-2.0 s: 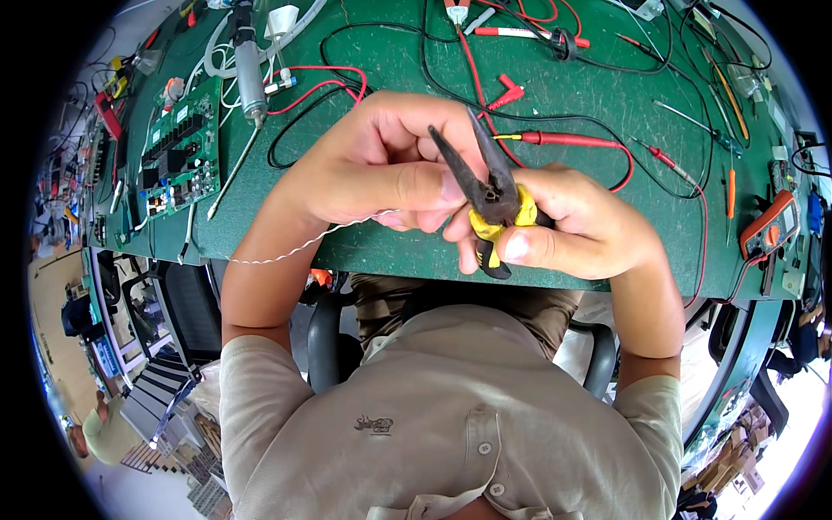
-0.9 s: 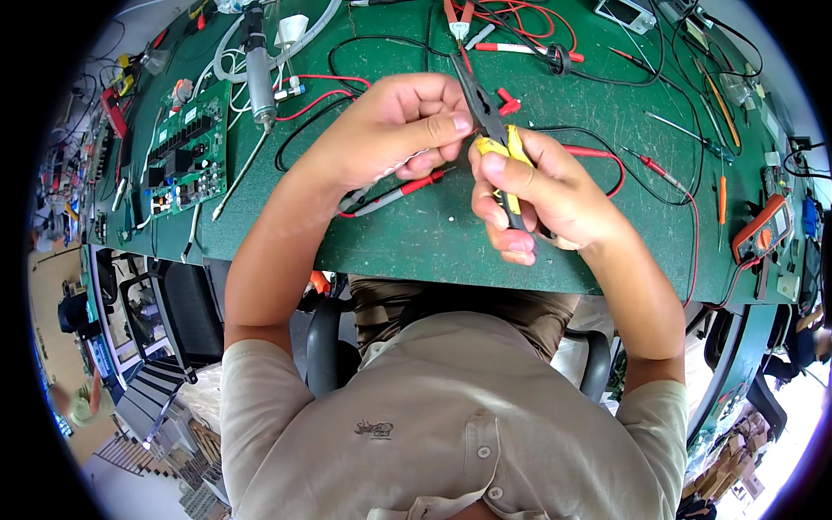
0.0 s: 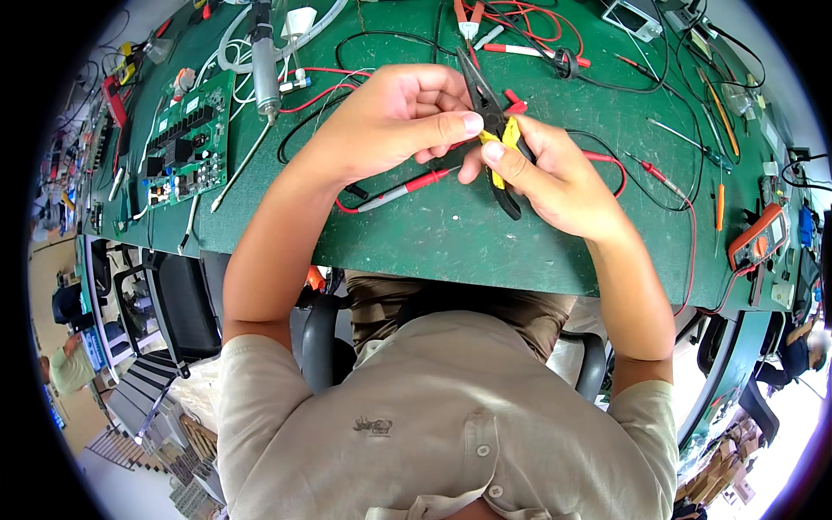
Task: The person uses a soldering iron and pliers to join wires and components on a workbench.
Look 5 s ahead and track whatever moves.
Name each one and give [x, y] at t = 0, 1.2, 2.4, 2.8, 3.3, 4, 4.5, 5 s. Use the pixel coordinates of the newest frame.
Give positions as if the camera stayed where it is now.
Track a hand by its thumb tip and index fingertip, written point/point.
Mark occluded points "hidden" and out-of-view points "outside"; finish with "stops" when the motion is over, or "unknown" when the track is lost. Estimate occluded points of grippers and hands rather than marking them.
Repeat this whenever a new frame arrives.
yellow-handled needle-nose pliers: [495, 129] [518, 115] [605, 118] [616, 126] [612, 126] [603, 127] stops
short thin copper wire piece: hidden hidden hidden hidden hidden [499, 135] [526, 123] [523, 122]
left hand: [479, 123]/[473, 124] [475, 203]/[481, 118] [459, 152]/[471, 140] [471, 146]/[473, 137] [474, 108]/[472, 107] [493, 120]/[489, 131] [402, 76]/[390, 74] [453, 152]/[457, 130]
right hand: [486, 147]/[472, 150] [499, 131]/[481, 149] [585, 114]/[619, 139] [590, 123]/[634, 139] [561, 110]/[569, 102] [510, 133]/[508, 136] [541, 124]/[534, 133] [532, 128]/[525, 130]

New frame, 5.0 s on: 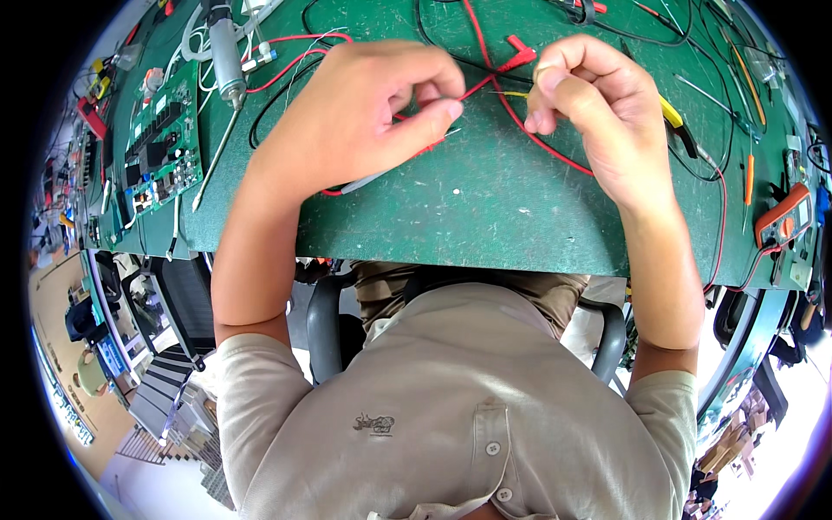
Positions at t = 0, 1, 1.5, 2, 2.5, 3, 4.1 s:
short thin copper wire piece: [534, 74] [513, 107] [513, 104] [508, 115] [512, 119] [509, 119] [510, 106]
left hand: [448, 114]/[451, 87] [486, 122]/[496, 114] [498, 109]/[502, 92] [482, 109]/[499, 99] [479, 117]/[500, 111] [483, 126]/[490, 104] [485, 116]/[491, 89]
right hand: [547, 81]/[537, 83] [515, 125]/[505, 126] [526, 103]/[508, 103] [514, 117]/[506, 131] [511, 130]/[501, 142] [513, 125]/[507, 137] [515, 108]/[514, 114]

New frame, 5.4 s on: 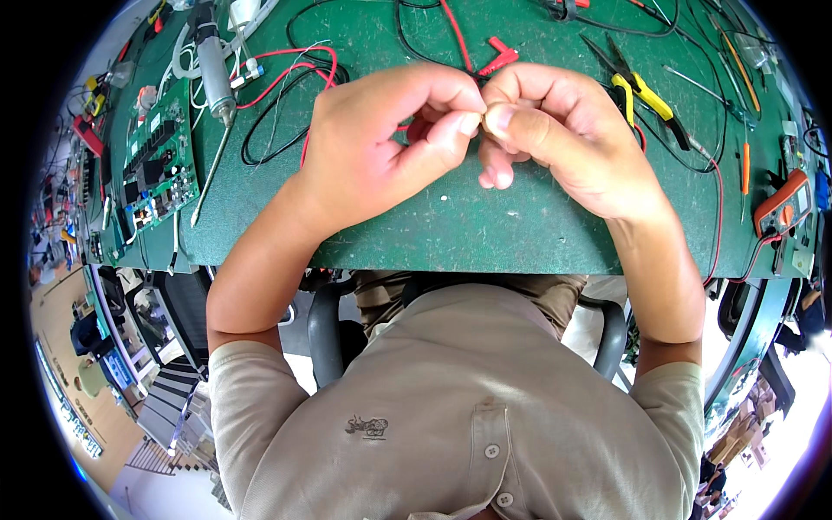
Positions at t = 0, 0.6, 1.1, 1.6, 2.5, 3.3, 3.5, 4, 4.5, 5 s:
red and grey test probe: hidden [378, 172] [425, 125] [437, 144] [452, 130] [467, 111] [474, 115] [496, 110] [498, 107] [486, 123]
short thin copper wire piece: [484, 118] [495, 95] [483, 95] [495, 123] hidden [483, 90] [487, 96] [506, 77] [500, 86] [494, 96]
left hand: [464, 120]/[466, 99] [409, 149]/[393, 134] [421, 142]/[422, 121] [437, 156]/[459, 114] [448, 145]/[477, 98] [453, 134]/[466, 51] [466, 138]/[467, 53] [376, 46]/[379, 29] [410, 70]/[396, 65] [395, 19]/[423, 15]
right hand: [492, 115]/[484, 133] [515, 92]/[518, 110] [513, 95]/[503, 112] [507, 118]/[493, 132] [519, 99]/[490, 96] [499, 118]/[482, 68] [497, 126]/[471, 71] [506, 125]/[458, 85] [529, 98]/[452, 78] [509, 70]/[424, 107]

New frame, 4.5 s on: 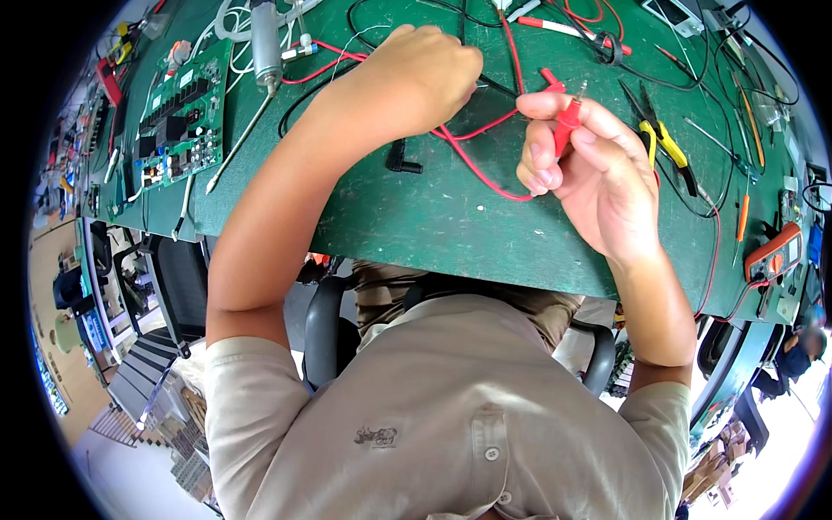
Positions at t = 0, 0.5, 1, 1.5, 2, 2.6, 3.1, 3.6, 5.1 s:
red and grey test probe: [562, 136] [550, 149] [551, 165] [554, 166] [553, 163] [552, 163] [552, 155] [541, 159] [536, 167]
short thin copper wire piece: [567, 120] [560, 127] [554, 133] [558, 133] [558, 132] [555, 134] [556, 123] hidden hidden
thin metal needle pin: hidden [501, 17] [534, 84] [547, 102] [543, 101] [539, 106] [537, 103] [527, 104] [531, 102]
left hand: [464, 81]/[452, 74] [489, 36]/[509, 38] [514, 82]/[532, 72] [524, 108]/[543, 70] [518, 113]/[537, 84] [523, 115]/[526, 87] [524, 114]/[517, 95] [524, 112]/[517, 100] [512, 104]/[523, 86]
right hand: [584, 134]/[523, 101] [577, 108]/[497, 121] [575, 120]/[532, 143] [576, 120]/[548, 138] [570, 123]/[550, 137] [567, 125]/[548, 145] [573, 111]/[538, 138] [551, 119]/[533, 145] [553, 119]/[525, 138]

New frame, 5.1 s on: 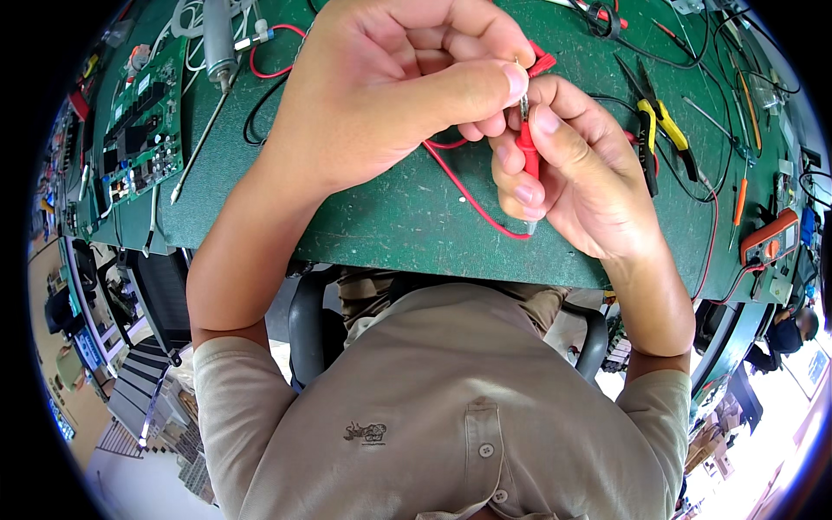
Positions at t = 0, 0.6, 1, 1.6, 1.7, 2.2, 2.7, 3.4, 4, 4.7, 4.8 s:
red and grey test probe: [529, 159] [530, 154] [533, 153] [525, 161] [527, 160] [526, 159] [516, 137] [499, 150] [529, 112] [542, 121] [542, 121]
thin metal needle pin: [521, 81] [521, 77] [529, 75] [512, 78] [515, 78] [527, 68] [545, 75] [546, 101] [573, 91] [578, 108] [578, 108]
left hand: [499, 84]/[512, 62] [505, 81]/[513, 56] [509, 87]/[516, 48] [502, 89]/[501, 48] [503, 89]/[503, 46] [500, 107]/[523, 27] [515, 153]/[552, 45] [501, 165]/[561, 75] [535, 121]/[542, 89] [546, 115]/[536, 124] [545, 113]/[536, 123]
right hand: [549, 101]/[514, 124] [545, 100]/[517, 120] [553, 107]/[524, 110] [540, 109]/[523, 123] [543, 104]/[526, 121] [546, 106]/[516, 102] [547, 109]/[529, 102] [557, 110]/[526, 100] [577, 99]/[553, 85] [562, 123]/[558, 92] [565, 119]/[559, 92]

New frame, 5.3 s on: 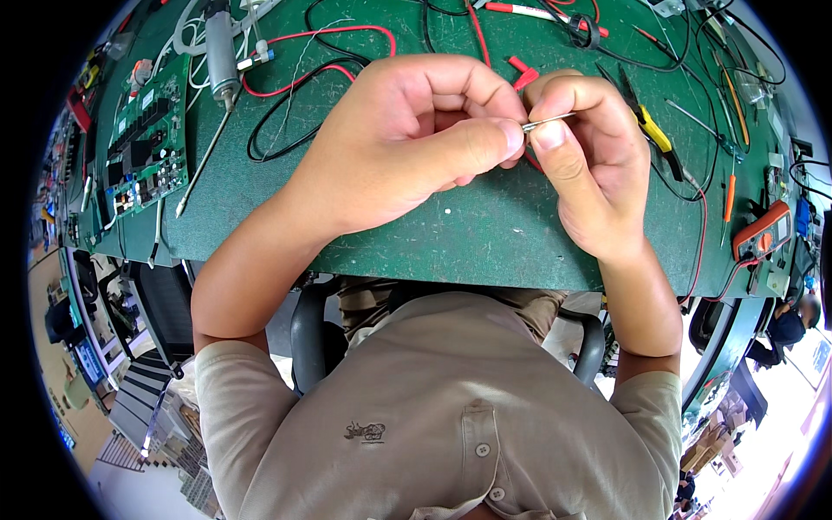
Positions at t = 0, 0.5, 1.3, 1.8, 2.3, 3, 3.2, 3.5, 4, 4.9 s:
yellow-handled needle-nose pliers: [637, 108] [637, 108] [637, 108] [637, 108] [637, 108] [637, 108] [637, 108] [637, 108] [692, 134] [526, 145]
red and grey test probe: [517, 131] [516, 127] [509, 132] [500, 136] [507, 137] [479, 107] [454, 76] [416, 74] [417, 53] [426, 44]
short thin copper wire piece: hidden hidden hidden hidden hidden [506, 110] hidden hidden hidden [444, 26]
thin metal needle pin: [550, 120] [548, 115] [541, 120] [539, 119] [540, 127] [521, 85] [486, 50] [465, 19] [461, 5] [465, 4]
left hand: [515, 133]/[514, 134] [514, 124]/[514, 135] [506, 134]/[502, 130] [493, 130]/[504, 122] [499, 139]/[498, 132] [479, 106]/[478, 103] [446, 75]/[450, 71] [431, 46]/[438, 43] [428, 40]/[433, 36] [415, 46]/[426, 25]
right hand: [542, 129]/[531, 109] [542, 124]/[529, 109] [537, 126]/[529, 111] [539, 125]/[529, 111] [537, 133]/[527, 114] [567, 117]/[558, 79] [653, 120]/[663, 89] [616, 162]/[653, 140] [691, 173]/[685, 160] [575, 196]/[549, 188]

